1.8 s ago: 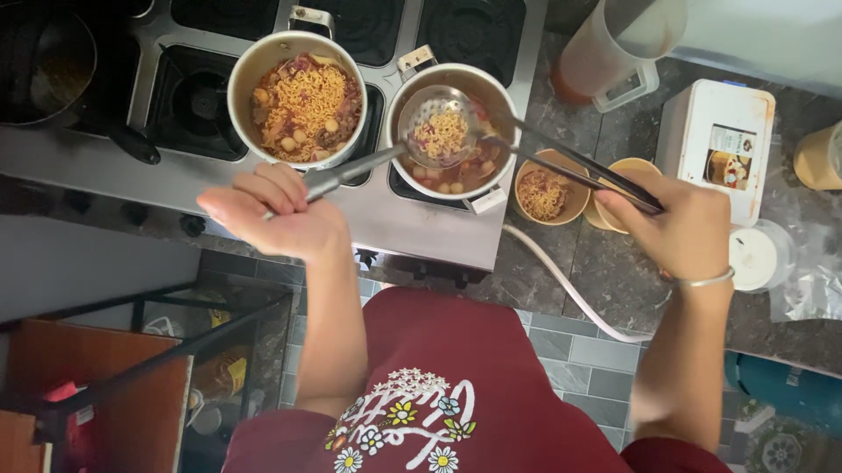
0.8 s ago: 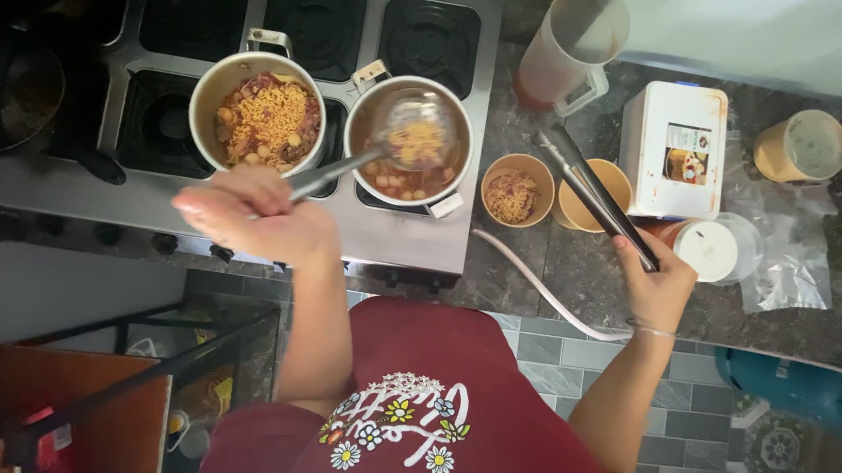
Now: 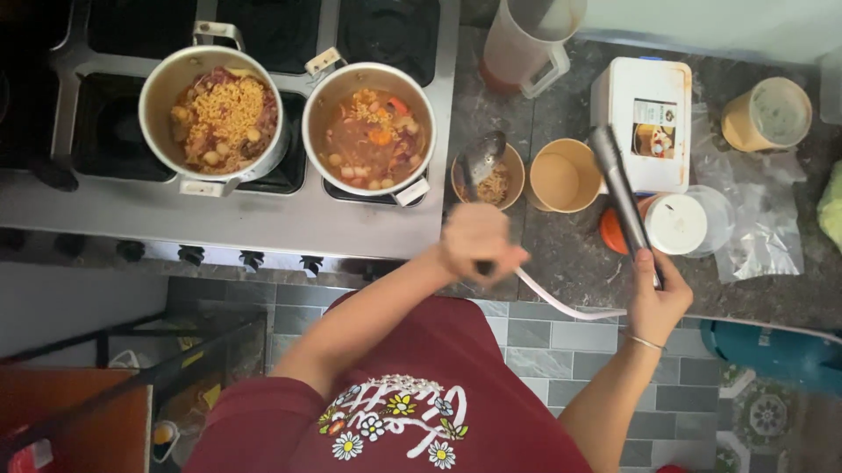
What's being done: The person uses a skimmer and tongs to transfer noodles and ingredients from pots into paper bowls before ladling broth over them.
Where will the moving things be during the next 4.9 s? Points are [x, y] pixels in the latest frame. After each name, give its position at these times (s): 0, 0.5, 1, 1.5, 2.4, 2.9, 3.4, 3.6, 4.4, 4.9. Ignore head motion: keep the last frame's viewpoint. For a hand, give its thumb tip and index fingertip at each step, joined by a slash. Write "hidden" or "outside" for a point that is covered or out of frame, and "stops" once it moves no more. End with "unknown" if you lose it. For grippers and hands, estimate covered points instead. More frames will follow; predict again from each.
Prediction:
metal slotted skimmer: [474, 181] [306, 145] [298, 168] [326, 169] [346, 177] [351, 182] [353, 187] [350, 191] [349, 169] [343, 176]
metal tongs: [625, 204] [506, 177] [409, 124] [482, 147] [493, 149] [480, 147] [487, 172] [495, 174] [469, 185] [469, 174]
left hand: [525, 254]/[496, 259] [219, 298]/[237, 285] [351, 289]/[326, 285] [277, 258]/[279, 262] [353, 293]/[353, 279] [330, 294]/[341, 267] [301, 287]/[297, 318] [295, 281]/[294, 306] [284, 257]/[280, 282] [288, 262]/[287, 284]
right hand: [644, 251]/[647, 246] [508, 193]/[517, 175] [425, 138]/[445, 127] [514, 155]/[529, 147] [544, 169]/[540, 178] [529, 176]/[524, 172] [517, 197]/[533, 173] [528, 202]/[546, 175] [496, 208]/[505, 195] [504, 199]/[513, 186]

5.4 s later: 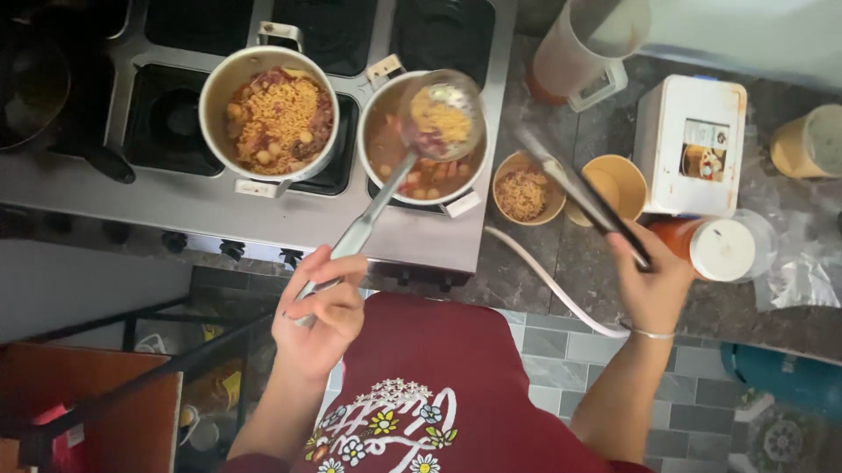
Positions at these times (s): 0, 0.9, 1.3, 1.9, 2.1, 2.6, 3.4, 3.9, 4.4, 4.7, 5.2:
metal slotted skimmer: [409, 160] [502, 180] [370, 134] [358, 165] [352, 157] [323, 150] [362, 175] [343, 159] [328, 149] [326, 144] [326, 141]
metal tongs: [585, 197] [666, 227] [581, 191] [469, 156] [450, 148] [500, 148] [476, 159] [502, 165] [464, 144] [466, 189] [448, 195]
left hand: [321, 249]/[316, 276] [458, 260]/[474, 225] [326, 275]/[343, 219] [319, 294]/[336, 241] [317, 294]/[333, 238] [319, 291]/[320, 233] [303, 282]/[310, 304] [271, 270]/[276, 302] [265, 280]/[273, 316] [258, 285]/[272, 313] [256, 294]/[282, 302]
right hand: [610, 234]/[628, 220] [686, 283]/[679, 278] [609, 233]/[619, 222] [476, 175]/[494, 155] [461, 167]/[478, 160] [535, 172]/[547, 163] [501, 186]/[511, 163] [520, 185]/[548, 165] [480, 163]/[496, 146] [488, 209]/[507, 182] [470, 218]/[476, 188]

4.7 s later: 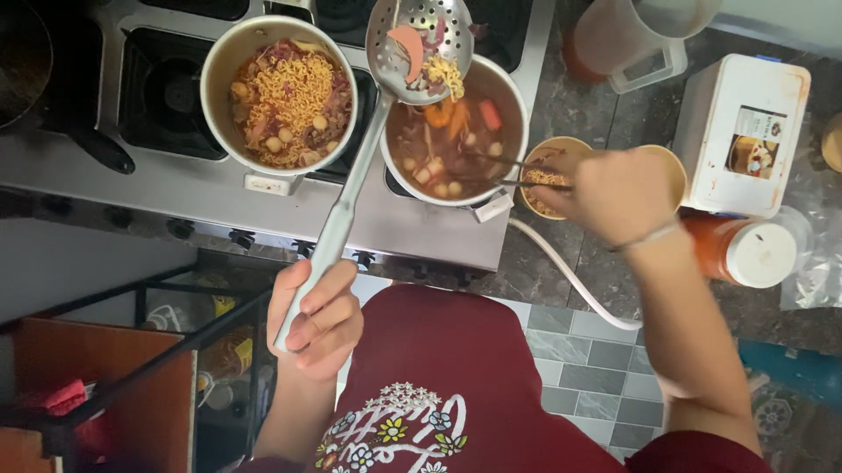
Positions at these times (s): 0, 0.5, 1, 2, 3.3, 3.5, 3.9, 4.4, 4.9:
metal slotted skimmer: [379, 116] [379, 112] [390, 123] [388, 141] [399, 167] [399, 158] [424, 175] [421, 187] [421, 191]
metal tongs: [513, 172] [494, 178] [498, 137] [499, 134] [423, 88] [493, 78] [582, 92] [461, 116] [481, 91]
left hand: [300, 260]/[314, 290] [297, 270]/[326, 281] [307, 268]/[330, 288] [319, 266]/[328, 297] [356, 269]/[354, 304] [349, 271]/[348, 305] [365, 281]/[380, 280] [416, 285]/[419, 299] [413, 285]/[421, 286]
right hand: [536, 196]/[559, 168] [516, 204]/[525, 172] [508, 153]/[521, 133] [512, 153]/[525, 137] [476, 123]/[481, 104] [532, 119]/[548, 96] [620, 127]/[636, 117] [486, 132]/[501, 98] [507, 106]/[528, 82]

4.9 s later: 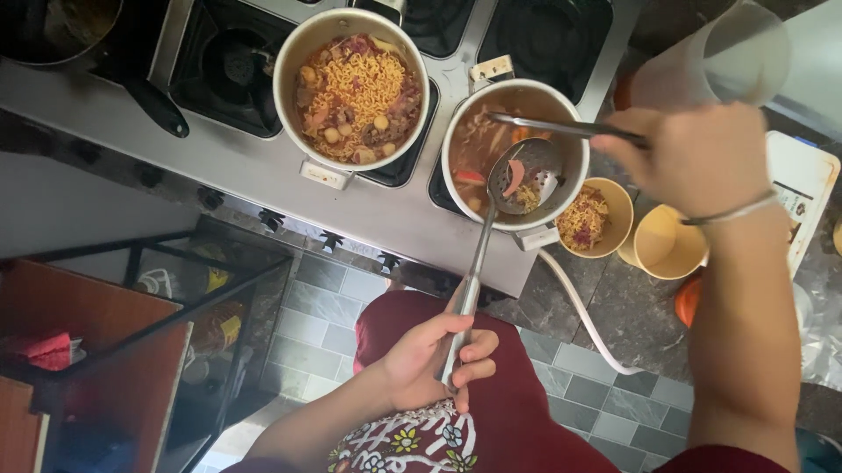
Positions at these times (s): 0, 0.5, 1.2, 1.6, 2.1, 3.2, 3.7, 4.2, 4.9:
metal slotted skimmer: [491, 217] [488, 216] [489, 220] [489, 219] [492, 216] [498, 212] [488, 195] [482, 153] [598, 223]
metal tongs: [568, 127] [597, 140] [581, 126] [619, 132] [595, 136] [631, 147] [645, 161] [639, 206] [777, 307]
left hand: [467, 310]/[475, 312] [466, 305]/[458, 333] [467, 315]/[474, 308] [468, 308]/[456, 346] [473, 311]/[459, 351] [471, 305]/[472, 312] [421, 301]/[436, 288] [393, 277]/[381, 302] [542, 312]/[557, 260]
right hand: [594, 148]/[619, 128] [627, 161]/[656, 148] [609, 150]/[632, 133] [654, 154]/[679, 141] [625, 157]/[655, 148] [684, 176]/[688, 174] [671, 191]/[696, 183] [638, 222]/[661, 204] [783, 367]/[795, 362]

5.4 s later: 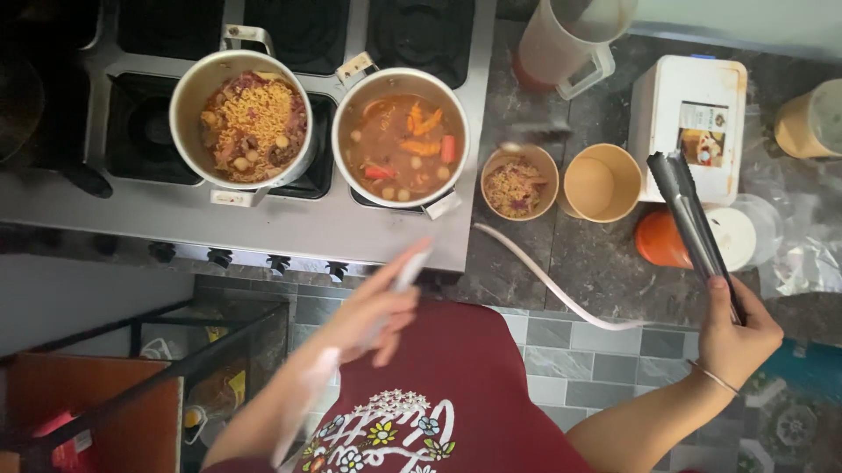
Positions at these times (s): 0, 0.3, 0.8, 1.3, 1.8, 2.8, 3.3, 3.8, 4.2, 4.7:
metal slotted skimmer: [467, 197] [368, 148] [329, 168] [332, 195] [367, 198] [376, 198] [368, 196] [367, 194] [374, 196] [366, 197]
metal tongs: [695, 230] [646, 222] [614, 223] [599, 231] [606, 245] [476, 160] [486, 182] [506, 177] [507, 179] [337, 138]
left hand: [411, 303]/[423, 244] [315, 272]/[330, 209] [272, 268]/[272, 229] [259, 236]/[272, 235] [279, 267]/[283, 286] [312, 293]/[327, 291] [312, 293]/[337, 275] [315, 293]/[338, 272] [323, 292]/[346, 272] [322, 289]/[339, 278]
right hand: [715, 283]/[724, 280] [671, 265]/[686, 263] [642, 260]/[657, 257] [627, 267]/[636, 266] [630, 282]/[642, 279] [505, 193]/[516, 182] [512, 210]/[527, 187] [535, 202]/[548, 189] [538, 207]/[550, 195] [377, 175]/[386, 149]

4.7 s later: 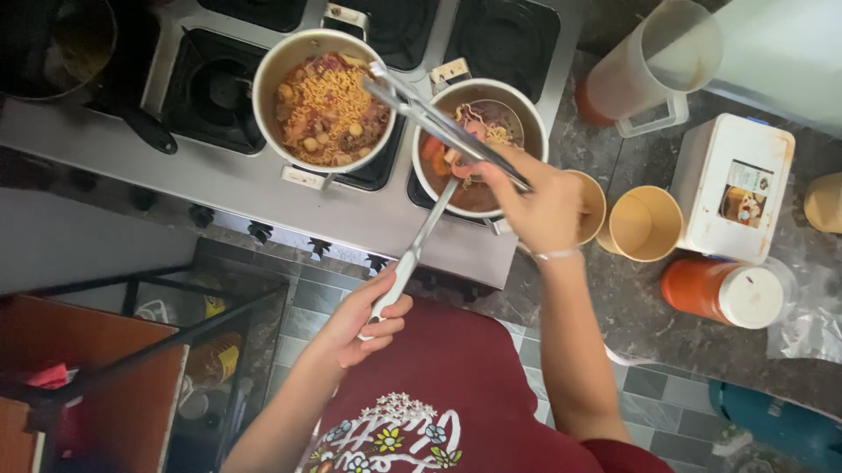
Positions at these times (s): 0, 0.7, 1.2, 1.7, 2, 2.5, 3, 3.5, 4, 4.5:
metal tongs: [447, 129] [536, 173] [568, 185] [565, 186] [566, 188] [544, 167] [566, 170] [587, 181] [544, 184] [452, 134]
right hand: [481, 172]/[493, 148] [560, 209]/[575, 191] [591, 221]/[613, 196] [585, 216]/[600, 198] [591, 225]/[613, 202] [572, 199]/[583, 171] [586, 195]/[600, 178] [606, 210]/[625, 191] [573, 215]/[587, 194] [494, 170]/[502, 148]

